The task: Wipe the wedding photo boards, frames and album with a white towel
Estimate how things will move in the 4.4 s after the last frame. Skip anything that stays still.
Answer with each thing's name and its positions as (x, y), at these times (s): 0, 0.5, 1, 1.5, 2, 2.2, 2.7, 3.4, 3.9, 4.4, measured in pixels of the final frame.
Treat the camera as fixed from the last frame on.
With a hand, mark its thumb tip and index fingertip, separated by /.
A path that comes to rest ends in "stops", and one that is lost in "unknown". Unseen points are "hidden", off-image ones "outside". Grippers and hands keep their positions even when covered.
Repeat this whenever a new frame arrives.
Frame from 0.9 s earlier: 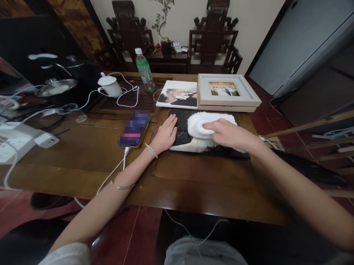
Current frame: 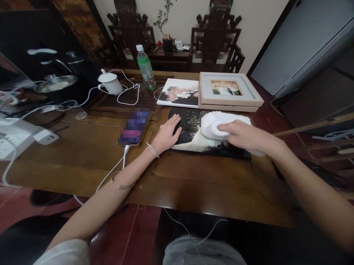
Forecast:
white towel: (224, 125) (184, 108) (227, 114) (246, 159) (228, 116) (232, 115) (238, 158) (228, 120) (216, 146) (213, 112)
right hand: (231, 137)/(222, 140) (184, 108)/(179, 112) (235, 122)/(232, 120) (257, 183)/(240, 184) (239, 125)/(239, 124) (236, 131)/(227, 131) (258, 177)/(245, 183) (231, 137)/(217, 136) (234, 158)/(227, 163) (213, 128)/(201, 127)

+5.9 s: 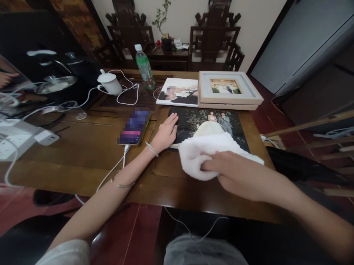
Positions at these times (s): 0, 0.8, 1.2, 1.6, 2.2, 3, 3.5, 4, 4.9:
white towel: (211, 154) (196, 144) (218, 120) (185, 111) (235, 115) (231, 118) (235, 121) (232, 138) (241, 156)
left hand: (177, 126)/(180, 117) (169, 113)/(176, 109) (181, 127)/(183, 118) stops
right hand: (224, 173)/(206, 178) (210, 161)/(192, 169) (222, 135)/(215, 135) (187, 114)/(180, 113) (243, 132)/(245, 130) (246, 125)/(243, 126) (240, 139)/(241, 138) (246, 153)/(241, 155) (247, 179)/(228, 180)

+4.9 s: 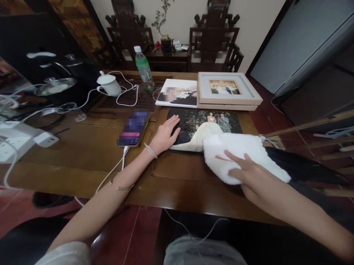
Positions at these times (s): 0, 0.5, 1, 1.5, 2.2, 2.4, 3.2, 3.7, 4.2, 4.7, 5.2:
white towel: (240, 157) (224, 116) (237, 150) (218, 118) (216, 154) (209, 131) (209, 158) (199, 117) (211, 137) (184, 110) (232, 114)
right hand: (246, 179)/(227, 181) (232, 129)/(230, 128) (243, 174)/(227, 174) (225, 131)/(222, 131) (225, 175)/(204, 176) (215, 146)/(204, 149) (213, 180)/(195, 180) (195, 130)/(183, 127) (224, 151)/(217, 157) (182, 113)/(174, 114) (240, 117)/(238, 118)

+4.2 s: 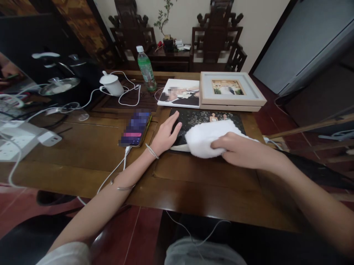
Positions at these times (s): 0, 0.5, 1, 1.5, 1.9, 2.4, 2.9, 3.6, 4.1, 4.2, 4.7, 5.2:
white towel: (213, 138) (187, 110) (235, 115) (252, 159) (236, 124) (242, 129) (232, 140) (220, 151) (206, 116) (208, 111) (212, 156) (207, 117)
left hand: (182, 123)/(182, 113) (182, 128)/(184, 121) (182, 129)/(183, 120) (182, 128)/(184, 120) (182, 129)/(184, 120) (182, 129)/(184, 120) (182, 129)/(184, 120) (181, 129)/(184, 120) (180, 127)/(184, 119) (179, 127)/(183, 119) (179, 128)/(183, 120) (181, 123)/(184, 116)
right hand: (227, 153)/(220, 159) (184, 114)/(176, 114) (244, 118)/(241, 119) (264, 181)/(258, 185) (247, 133)/(248, 132) (247, 149)/(248, 150) (240, 155)/(240, 157) (222, 170)/(204, 170) (210, 124)/(205, 127) (206, 121)/(198, 123) (219, 175)/(203, 179) (203, 130)/(192, 128)

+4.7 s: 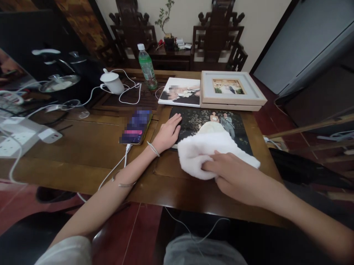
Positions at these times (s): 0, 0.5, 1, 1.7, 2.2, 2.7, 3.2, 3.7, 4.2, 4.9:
white towel: (212, 154) (207, 116) (212, 149) (187, 109) (239, 116) (242, 143) (210, 126) (244, 130) (199, 123) (241, 128)
left hand: (180, 126)/(183, 118) (182, 122)/(185, 115) (182, 121)/(185, 114) (183, 128)/(185, 120) (183, 128)/(185, 119) (183, 128)/(185, 119) (179, 126)/(185, 118) (180, 127)/(185, 119) (174, 116)/(179, 106) (182, 127)/(184, 119)
right hand: (219, 173)/(203, 177) (203, 129)/(192, 127) (226, 166)/(215, 174) (189, 113)/(180, 114) (241, 129)/(237, 129) (249, 163)/(237, 167) (209, 144)/(193, 142) (246, 147)/(232, 146) (200, 140)/(183, 140) (243, 143)/(235, 147)

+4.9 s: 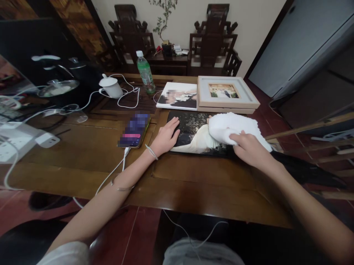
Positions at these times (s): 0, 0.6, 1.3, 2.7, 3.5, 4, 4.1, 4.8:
white towel: (236, 130) (184, 113) (238, 149) (208, 119) (213, 120) (190, 113) (202, 116) (230, 147)
right hand: (238, 145)/(230, 149) (182, 116)/(175, 117) (245, 171)/(239, 176) (204, 130)/(194, 130) (218, 132)/(215, 132) (193, 116)/(187, 117) (208, 119)/(201, 119) (242, 164)/(243, 167)

